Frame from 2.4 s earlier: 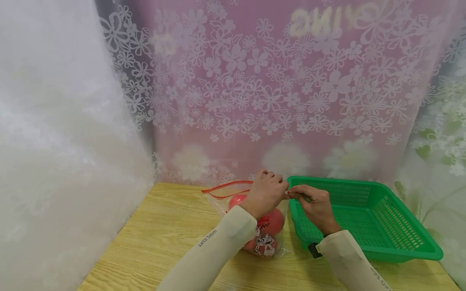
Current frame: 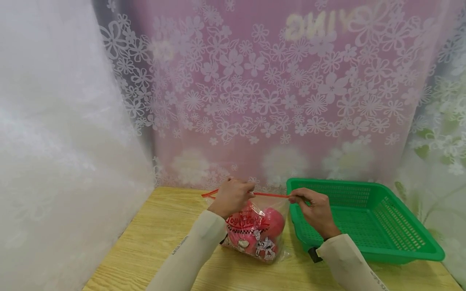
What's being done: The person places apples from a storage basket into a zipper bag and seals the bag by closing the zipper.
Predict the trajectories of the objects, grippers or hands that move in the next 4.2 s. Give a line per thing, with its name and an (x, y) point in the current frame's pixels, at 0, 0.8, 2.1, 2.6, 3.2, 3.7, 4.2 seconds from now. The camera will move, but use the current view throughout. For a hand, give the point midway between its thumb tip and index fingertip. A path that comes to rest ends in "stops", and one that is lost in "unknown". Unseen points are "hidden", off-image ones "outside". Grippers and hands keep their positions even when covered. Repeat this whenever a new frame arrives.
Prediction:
clear zipper bag of red apples: (252, 226) (252, 227) (252, 227) (252, 227) (252, 228) (248, 240) (250, 257)
left hand: (259, 194) (237, 195) (215, 197) (216, 195) (217, 193) (211, 201) (213, 213)
right hand: (294, 197) (298, 197) (300, 196) (301, 196) (305, 199) (307, 209) (309, 215)

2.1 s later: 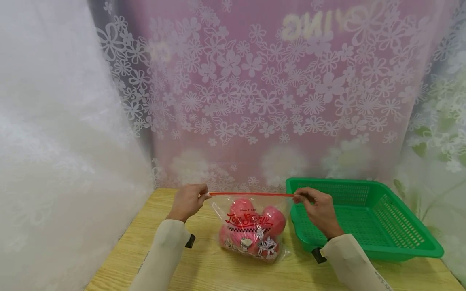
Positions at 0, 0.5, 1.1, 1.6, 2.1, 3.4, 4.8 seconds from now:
clear zipper bag of red apples: (251, 227) (251, 227) (251, 228) (247, 240) (249, 257) (250, 232) (258, 236)
left hand: (214, 198) (216, 196) (217, 194) (210, 202) (213, 214) (221, 196) (225, 192)
right hand: (299, 196) (300, 196) (304, 199) (306, 209) (308, 215) (290, 194) (289, 196)

